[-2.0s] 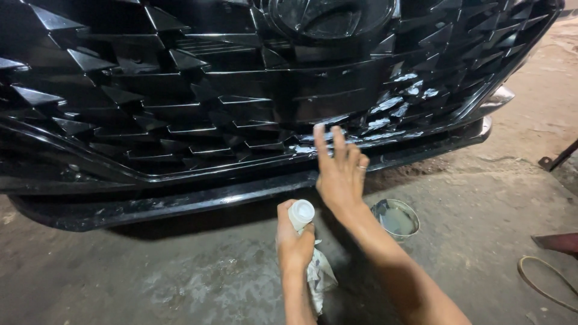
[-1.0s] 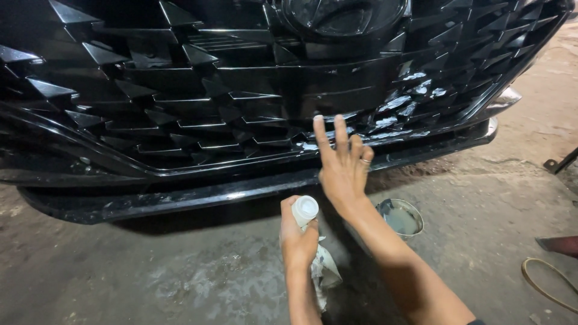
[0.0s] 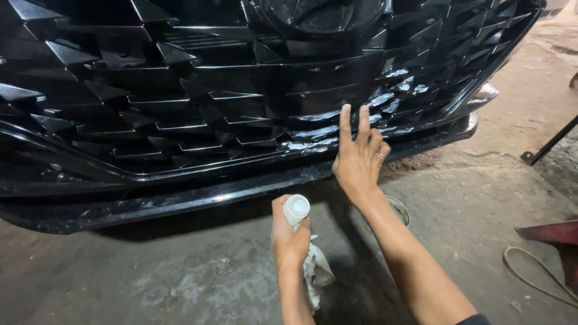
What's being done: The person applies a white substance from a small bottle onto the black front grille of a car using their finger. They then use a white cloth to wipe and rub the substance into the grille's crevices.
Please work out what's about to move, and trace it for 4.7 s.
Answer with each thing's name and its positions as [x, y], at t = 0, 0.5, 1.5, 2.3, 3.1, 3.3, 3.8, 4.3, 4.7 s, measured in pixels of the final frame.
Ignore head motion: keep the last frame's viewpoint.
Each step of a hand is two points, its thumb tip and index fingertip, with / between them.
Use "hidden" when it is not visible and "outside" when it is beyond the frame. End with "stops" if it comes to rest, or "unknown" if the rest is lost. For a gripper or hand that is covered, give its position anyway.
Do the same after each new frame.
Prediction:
small white bottle: [295, 209] [299, 210] [315, 202] [328, 211] [330, 211] [334, 212] [342, 220] [346, 231] [354, 238]
white cloth: [317, 273] [319, 273] [334, 264] [343, 274] [344, 271] [345, 271] [307, 280] [306, 292] [338, 292]
grey bottle cap: hidden hidden [353, 207] [381, 219] [377, 221] [375, 207] [353, 214] [356, 226] [364, 230]
left hand: [302, 223]/[293, 200] [305, 223]/[296, 199] [323, 210]/[313, 188] [334, 219]/[325, 202] [337, 221]/[325, 204] [341, 221]/[329, 203] [345, 224]/[336, 213] [349, 243]/[344, 228] [377, 263]/[368, 249]
right hand: [351, 156]/[347, 109] [352, 154]/[348, 110] [353, 225]/[328, 192] [387, 230]/[348, 210] [380, 234]/[348, 212] [370, 221]/[351, 184] [356, 230]/[338, 184] [362, 241]/[343, 204] [370, 242]/[356, 218]

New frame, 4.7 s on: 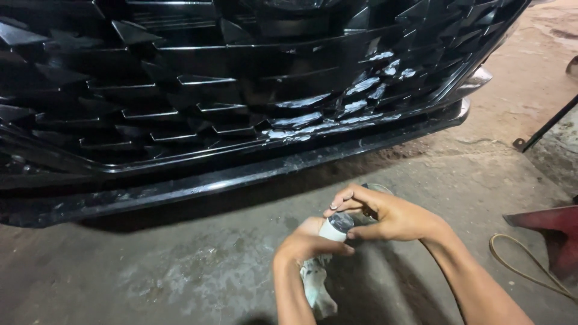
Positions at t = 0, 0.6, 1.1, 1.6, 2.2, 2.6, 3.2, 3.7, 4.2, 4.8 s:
small white bottle: [333, 230] [335, 203] [339, 209] [338, 200] [344, 203] [347, 203] [343, 201] hidden hidden hidden
white cloth: [316, 285] [351, 268] [344, 275] [348, 260] [355, 256] [359, 257] [353, 245] [331, 239] [316, 217] [347, 183]
grey bottle cap: [341, 222] [345, 197] [348, 203] [345, 191] [355, 202] hidden hidden hidden hidden hidden
left hand: [355, 255]/[348, 241] [322, 189]/[349, 201] [320, 191]/[346, 220] [320, 188]/[344, 219] [328, 195]/[347, 200] [330, 197]/[348, 197] [338, 202]/[339, 199] [285, 192]/[302, 189] [254, 200]/[273, 199] [299, 182]/[313, 173]
right hand: [348, 234]/[333, 210] [347, 212]/[341, 178] [348, 225]/[334, 186] [342, 202]/[345, 172] [345, 189]/[357, 184] [345, 191]/[354, 179] [340, 185]/[354, 194] [336, 224]/[336, 217] [341, 208]/[317, 214] [330, 208]/[317, 196]

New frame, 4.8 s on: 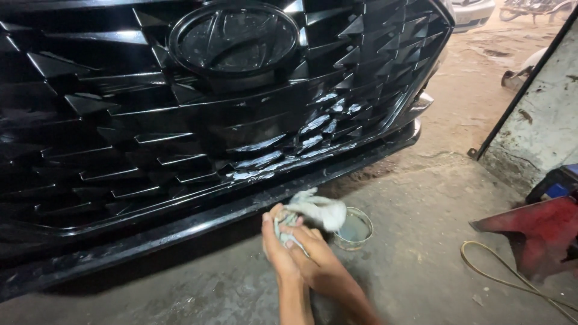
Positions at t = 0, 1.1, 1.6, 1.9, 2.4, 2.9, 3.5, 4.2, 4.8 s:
white cloth: [312, 215] [360, 156] [357, 127] [393, 120] [378, 114] [364, 111] [362, 107] [352, 110] [355, 128]
left hand: [265, 219]/[279, 208] [328, 147]/[336, 172] [367, 141]/[357, 129] [292, 83]/[268, 67] [242, 28]/outside [298, 116]/[270, 86] [302, 136]/[280, 107] [304, 132]/[279, 106] [302, 131]/[279, 105]
right hand: [297, 242]/[285, 230] [347, 167]/[345, 179] [371, 127]/[368, 126] [389, 120]/[398, 109] [379, 126]/[376, 110] [369, 123]/[367, 100] [367, 134]/[360, 110] [359, 126]/[351, 113] [360, 135]/[356, 121]

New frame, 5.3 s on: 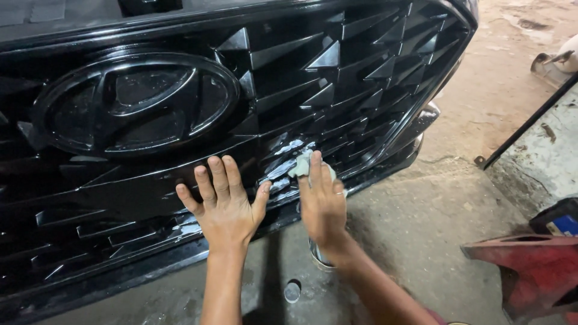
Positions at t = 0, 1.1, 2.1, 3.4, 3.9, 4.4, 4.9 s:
white cloth: [306, 166] [328, 154] [327, 152] [338, 170] [323, 169] [312, 194] [320, 190]
right hand: [307, 180]/[306, 173] [337, 174]/[326, 158] [321, 177]/[319, 155] [342, 162]/[342, 151] [311, 169]/[322, 159] [301, 172]/[318, 161] [316, 165]/[318, 159]

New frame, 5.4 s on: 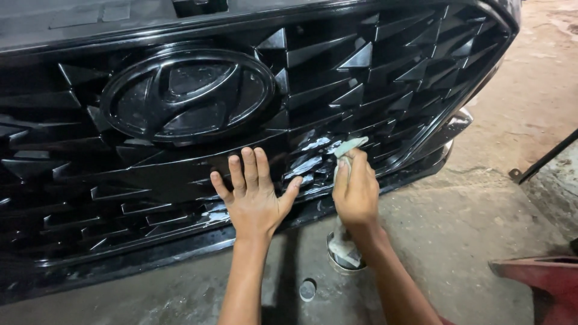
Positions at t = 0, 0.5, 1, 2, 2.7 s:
white cloth: [344, 172] [337, 206] [339, 198] [359, 189] [359, 190]
right hand: [346, 161]/[346, 153] [345, 158]/[347, 146] [337, 167]/[332, 148] [363, 178]/[345, 155] [351, 176]/[332, 157]

